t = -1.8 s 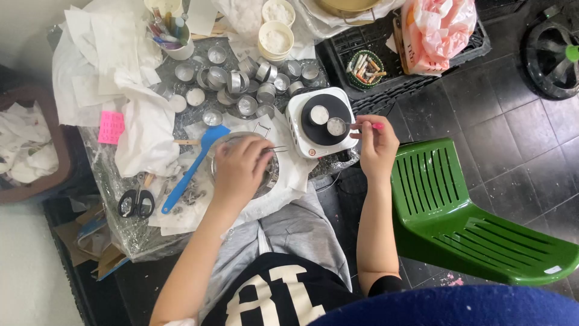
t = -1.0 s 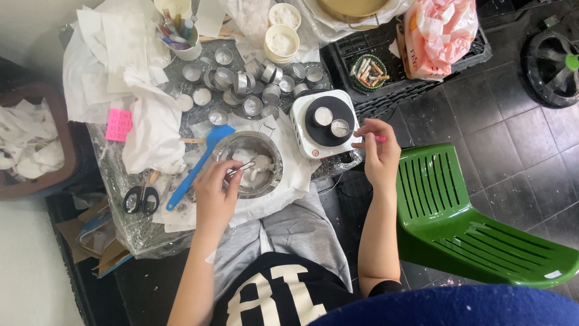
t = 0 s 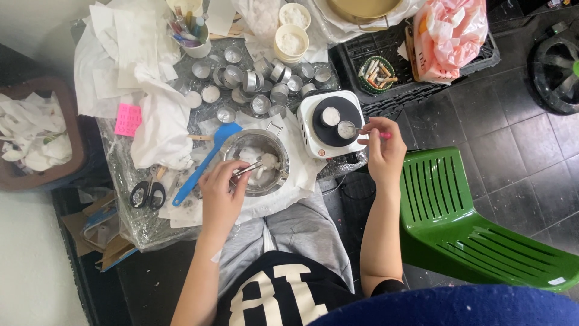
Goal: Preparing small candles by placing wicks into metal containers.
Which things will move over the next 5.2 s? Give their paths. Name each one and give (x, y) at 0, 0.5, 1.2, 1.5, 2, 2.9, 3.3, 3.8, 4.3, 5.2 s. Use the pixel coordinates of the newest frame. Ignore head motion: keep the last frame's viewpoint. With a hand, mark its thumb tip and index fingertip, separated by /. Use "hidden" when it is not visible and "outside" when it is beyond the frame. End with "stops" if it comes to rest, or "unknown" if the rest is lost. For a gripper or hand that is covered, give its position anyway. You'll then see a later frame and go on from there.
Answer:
pink-handled metal pick: (372, 132) (375, 140) (376, 132) (369, 139) (376, 136) (375, 138) (378, 137) (317, 156) (314, 157) (373, 139)
right hand: (374, 129)/(371, 120) (377, 136)/(374, 127) (378, 129)/(375, 121) (369, 136)/(367, 128) (378, 131)/(375, 124) (374, 134)/(371, 127) (382, 133)/(380, 124) (327, 153)/(324, 146) (323, 152)/(318, 149) (375, 134)/(372, 131)

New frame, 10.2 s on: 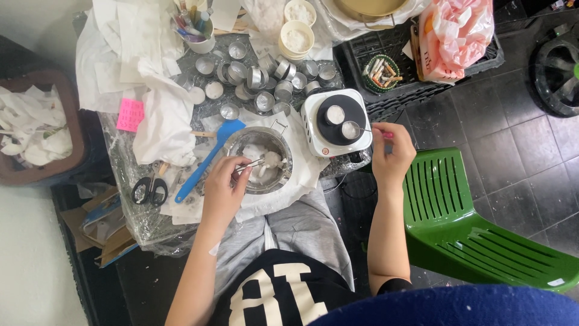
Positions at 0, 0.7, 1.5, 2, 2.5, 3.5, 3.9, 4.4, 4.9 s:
metal tweezers: (251, 164) (251, 164) (252, 164) (251, 164) (251, 165) (251, 165) (296, 138) (325, 118) (298, 129)
pink-handled metal pick: (375, 132) (373, 131) (375, 139) (377, 138) (374, 130) (359, 120) (373, 124) (378, 125) (377, 125)
left hand: (251, 169)/(248, 162) (251, 169)/(248, 161) (251, 169)/(248, 162) (251, 168)/(248, 161) (251, 169)/(248, 162) (251, 171)/(248, 162) (297, 140)/(297, 132) (316, 118)/(324, 115) (323, 119)/(327, 116)
right hand: (377, 126)/(378, 124) (373, 127)/(375, 124) (374, 134)/(373, 131) (378, 133)/(377, 130) (378, 125)/(376, 122) (361, 116)/(360, 112) (376, 121)/(376, 117) (382, 122)/(382, 119) (383, 123)/(382, 119)

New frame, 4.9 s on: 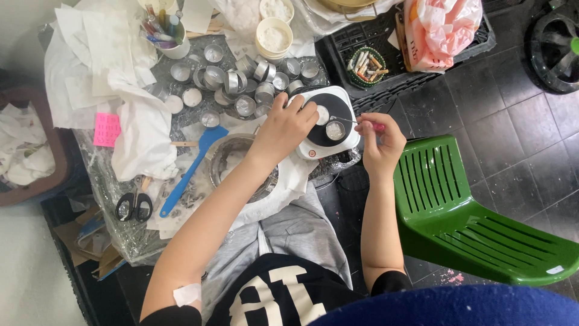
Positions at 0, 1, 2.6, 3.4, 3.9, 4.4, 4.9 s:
metal tweezers: (279, 133) (230, 157) (222, 143) (225, 149) (228, 156) (229, 156) (221, 147)
pink-handled metal pick: (360, 123) (317, 145) (301, 153) (299, 155) (292, 162) stops
aluminium tealight cup: (320, 115) (250, 155) (244, 143) (246, 148) (248, 156) (248, 155) (243, 145)
left hand: (304, 120)/(308, 118) (228, 158)/(228, 155) (216, 148)/(223, 150) (218, 153)/(226, 155) (221, 159)/(227, 161) (222, 158)/(228, 162) (215, 152)/(221, 152)
right hand: (366, 120)/(365, 116) (325, 142)/(322, 139) (308, 149)/(304, 145) (303, 152)/(300, 149) (295, 159)/(292, 156) stops

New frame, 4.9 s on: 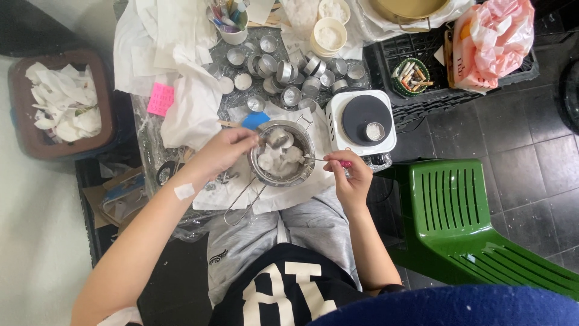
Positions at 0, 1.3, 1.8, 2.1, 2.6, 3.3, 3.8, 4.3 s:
metal tweezers: (261, 137) (251, 177) (269, 171) (327, 153) (366, 138) hidden hidden hidden
pink-handled metal pick: (330, 161) (397, 137) (406, 145) (406, 148) (407, 147) (409, 146) (409, 146) (403, 155)
aluminium tealight cup: (279, 139) (258, 103) stops
aluminium tealight cup: (375, 131) (375, 131) (375, 131) (375, 131) (375, 131) (379, 135) (379, 135) (322, 140)
left hand: (256, 140)/(260, 141) (256, 181)/(253, 173) (268, 177)/(266, 167) (324, 157)/(323, 148) (355, 147)/(365, 132) (362, 137)/(366, 136) (362, 138)/(367, 135) (304, 145)/(309, 139)
right hand: (332, 159)/(330, 157) (403, 134)/(404, 130) (407, 141)/(408, 137) (409, 144)/(409, 139) (409, 144)/(411, 139) (412, 143)/(413, 139) (412, 144)/(413, 139) (418, 154)/(416, 150)

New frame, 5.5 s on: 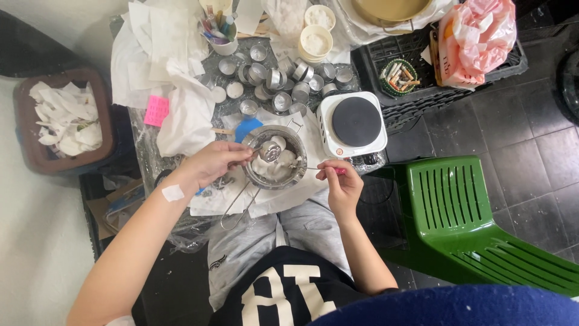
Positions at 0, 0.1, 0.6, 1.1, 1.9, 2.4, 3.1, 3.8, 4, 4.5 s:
metal tweezers: (255, 151) (254, 148) (255, 148) (251, 144) hidden hidden hidden (264, 161) (265, 160) (252, 161)
pink-handled metal pick: (322, 169) (323, 168) (320, 168) (325, 164) (326, 164) (327, 163) (335, 157) (329, 152) (327, 154) (342, 155)
aluminium tealight cup: (270, 151) (269, 147) (271, 146) (266, 143) (250, 97) (252, 98) (248, 101) stops
left hand: (249, 153)/(253, 154) (247, 151)/(253, 152) (247, 150)/(253, 150) (243, 149)/(250, 147) (243, 108)/(243, 103) (240, 109)/(244, 103) (238, 127)/(238, 119) (264, 166)/(261, 159) (264, 166)/(262, 159) (255, 161)/(254, 153)
right hand: (328, 167)/(326, 163) (329, 166)/(326, 163) (324, 166)/(321, 163) (329, 163)/(326, 159) (334, 161)/(331, 156) (334, 161)/(331, 156) (342, 153)/(340, 148) (340, 150)/(337, 144) (338, 152)/(333, 147) (352, 151)/(347, 146)

